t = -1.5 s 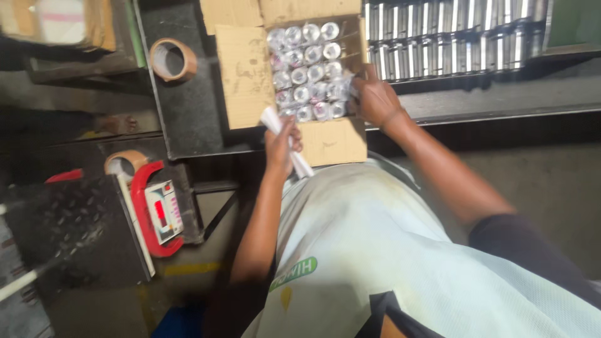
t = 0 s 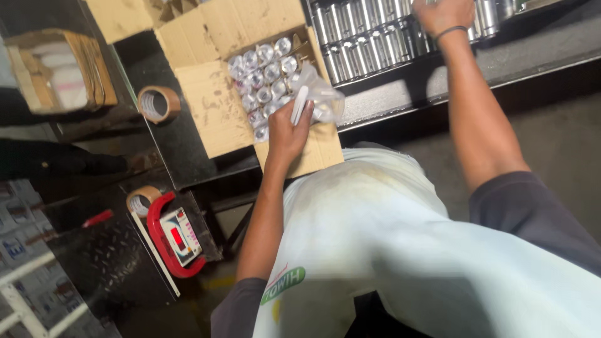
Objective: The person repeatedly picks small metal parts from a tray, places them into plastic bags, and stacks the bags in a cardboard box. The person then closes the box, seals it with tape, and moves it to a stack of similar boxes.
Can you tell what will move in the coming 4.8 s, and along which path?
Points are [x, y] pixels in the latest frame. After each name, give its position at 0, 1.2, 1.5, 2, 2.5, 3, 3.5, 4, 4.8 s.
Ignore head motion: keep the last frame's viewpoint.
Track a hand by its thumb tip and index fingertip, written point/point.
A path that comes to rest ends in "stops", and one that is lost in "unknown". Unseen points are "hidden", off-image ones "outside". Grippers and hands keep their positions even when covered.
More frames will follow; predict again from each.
folded bundle of plastic bags: [300, 106] [281, 150] [279, 147] [299, 103] [292, 108] [293, 128] [279, 147] [291, 125] [297, 100]
shiny metal cylinder: hidden hidden hidden hidden hidden [311, 103] [311, 53] stops
clear plastic bag: [321, 97] [314, 77] [313, 81] [312, 76] stops
clear plastic bag: hidden hidden hidden [324, 120] [316, 106] [301, 107] [312, 55] stops
left hand: [312, 103]/[308, 109] [285, 130]/[286, 131] [283, 131]/[284, 121] [308, 104]/[306, 107] [304, 104]/[305, 107] [298, 111]/[300, 108] [278, 122]/[280, 120] [278, 106]/[283, 95] [304, 101]/[298, 100]

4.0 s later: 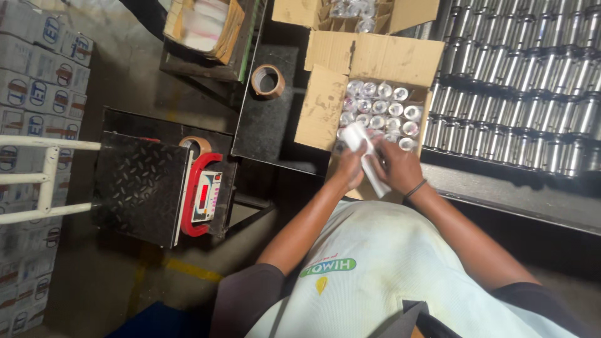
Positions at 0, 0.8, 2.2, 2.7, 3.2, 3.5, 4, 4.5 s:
white cardboard box with dividers: [380, 117] [380, 117] [380, 117] [380, 117] [372, 121] [341, 152] [352, 160] [344, 158]
folded bundle of plastic bags: [366, 160] [389, 142] [334, 169] [315, 174] [335, 151] [290, 146] [292, 153] [309, 165]
shiny metal cylinder: hidden [533, 110] [417, 97] [408, 101] [413, 102] [413, 102] hidden hidden
clear plastic bag: hidden [391, 119] [415, 95] [408, 101] [413, 102] [413, 102] hidden hidden
left hand: [366, 139]/[373, 133] [396, 146]/[389, 143] [346, 149]/[348, 159] [320, 176]/[315, 173] [343, 150]/[337, 155] [315, 156]/[293, 125] [330, 143]/[329, 128] [344, 157]/[348, 138]
right hand: [383, 143]/[389, 135] [512, 115]/[547, 112] [416, 102]/[424, 91] [399, 113]/[402, 92] [416, 168]/[410, 178] [372, 173]/[399, 152] [330, 195]/[354, 163] [357, 188]/[377, 152]

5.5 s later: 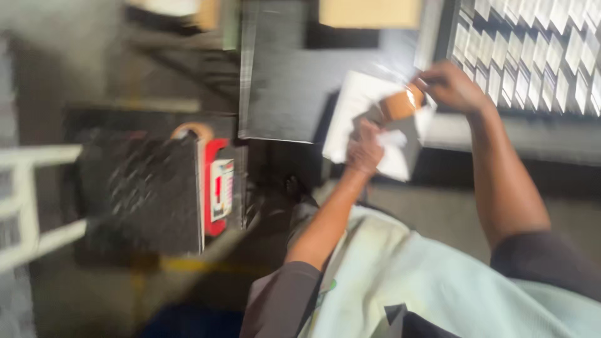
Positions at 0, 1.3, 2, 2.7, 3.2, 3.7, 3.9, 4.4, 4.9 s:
white cardboard box with dividers: [380, 124] [380, 124] [384, 117] [384, 117] [386, 117] [371, 126] [325, 137] [179, 182] [166, 187]
brown packing tape roll: [402, 103] [393, 102] hidden hidden [291, 89] stops
folded bundle of plastic bags: [390, 140] [381, 130] [359, 159] [301, 191] [334, 164] [327, 172] [293, 193] [188, 234] [138, 237]
left hand: [380, 140]/[377, 119] [402, 128]/[374, 115] [368, 162]/[360, 160] [308, 192]/[304, 191] [331, 144]/[335, 144] [324, 175]/[328, 176] [291, 198]/[292, 197] [193, 228]/[181, 226] [130, 221]/[142, 214]
right hand: [412, 84]/[403, 84] [356, 71]/[362, 70] [360, 143]/[363, 138] [329, 182]/[333, 173] [357, 86]/[359, 72] [387, 58]/[372, 65] [326, 67]/[315, 75] [168, 111]/[171, 118] [159, 112]/[160, 118]

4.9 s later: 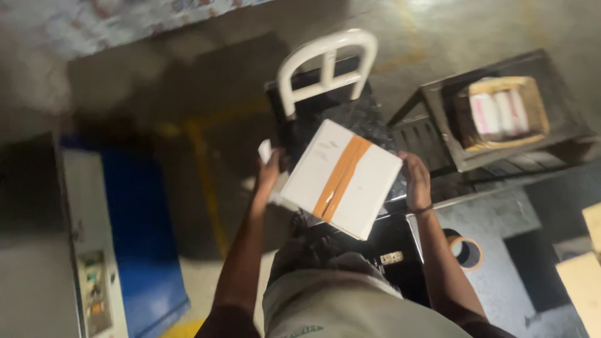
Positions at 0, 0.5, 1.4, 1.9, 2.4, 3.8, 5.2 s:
white cardboard box with dividers: [342, 179] [350, 207] outside outside hidden hidden hidden
cardboard box with dividers: [584, 277] [584, 277] [584, 277] [584, 277] [584, 277] [584, 277] [434, 257]
folded bundle of plastic bags: [267, 155] [297, 293] outside outside outside [330, 277] [420, 265]
left hand: [282, 146]/[287, 151] [324, 226]/[322, 224] outside outside outside [348, 283]/[347, 278] [417, 280]/[422, 269]
right hand: [411, 159]/[399, 156] [377, 150]/[358, 154] outside outside outside outside outside

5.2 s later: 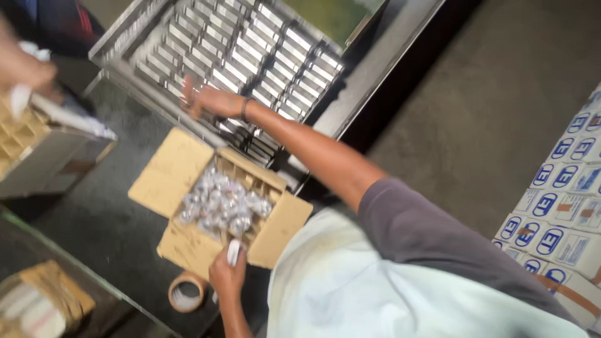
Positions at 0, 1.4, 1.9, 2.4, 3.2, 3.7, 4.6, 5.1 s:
folded bundle of plastic bags: [232, 255] [231, 244] [252, 275] [250, 250] [249, 203] [283, 184] [288, 184] [269, 259]
shiny metal cylinder: hidden hidden hidden hidden [319, 102] [296, 150] [278, 167] [303, 206]
clear plastic bag: hidden hidden hidden hidden [301, 124] [291, 167] [267, 176] [298, 225]
left hand: [246, 250]/[234, 246] [236, 236]/[216, 237] [234, 266]/[233, 252] [238, 236]/[238, 227] [270, 188]/[267, 193] [291, 182]/[284, 179] [292, 186]/[287, 179] [262, 238]/[272, 240]
right hand: [177, 107]/[179, 124] [218, 169]/[224, 160] [231, 168]/[228, 157] unknown

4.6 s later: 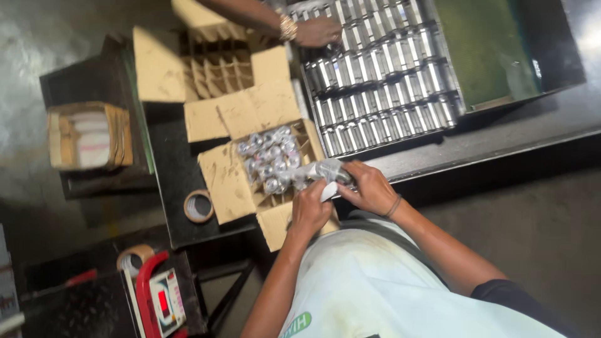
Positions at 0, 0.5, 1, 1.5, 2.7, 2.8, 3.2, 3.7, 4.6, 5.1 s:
folded bundle of plastic bags: [328, 192] [268, 236] [273, 235] [289, 207] [310, 192] [307, 191] [292, 198] [289, 200] [286, 184] [280, 205]
shiny metal cylinder: [331, 173] [327, 217] [272, 183] hidden [264, 201] [264, 201] [264, 201] [264, 201] [264, 201] hidden
shiny metal cylinder: hidden hidden hidden hidden [381, 61] [381, 61] [381, 61] [365, 61] [332, 163] [317, 200]
clear plastic bag: [317, 174] [312, 228] [272, 183] hidden [264, 201] [264, 201] [264, 201] [264, 201] [264, 201] hidden
clear plastic bag: hidden hidden hidden [298, 183] [327, 178] [315, 176] [287, 184] [289, 184] [280, 167] [310, 207]
left hand: [330, 196]/[331, 187] [276, 216]/[281, 224] [266, 217]/[268, 214] [284, 187]/[282, 180] [318, 188]/[311, 187] [314, 187]/[307, 187] [301, 196]/[295, 194] [298, 201]/[290, 195] [294, 181]/[289, 173] [291, 198]/[296, 198]
right hand: [344, 178]/[345, 170] [327, 224]/[315, 212] [276, 184]/[272, 178] [297, 172]/[298, 172] [370, 125]/[395, 108] [367, 113]/[388, 95] [366, 75]/[392, 60] [345, 69]/[380, 45] [353, 143]/[344, 161] [313, 190]/[305, 194]

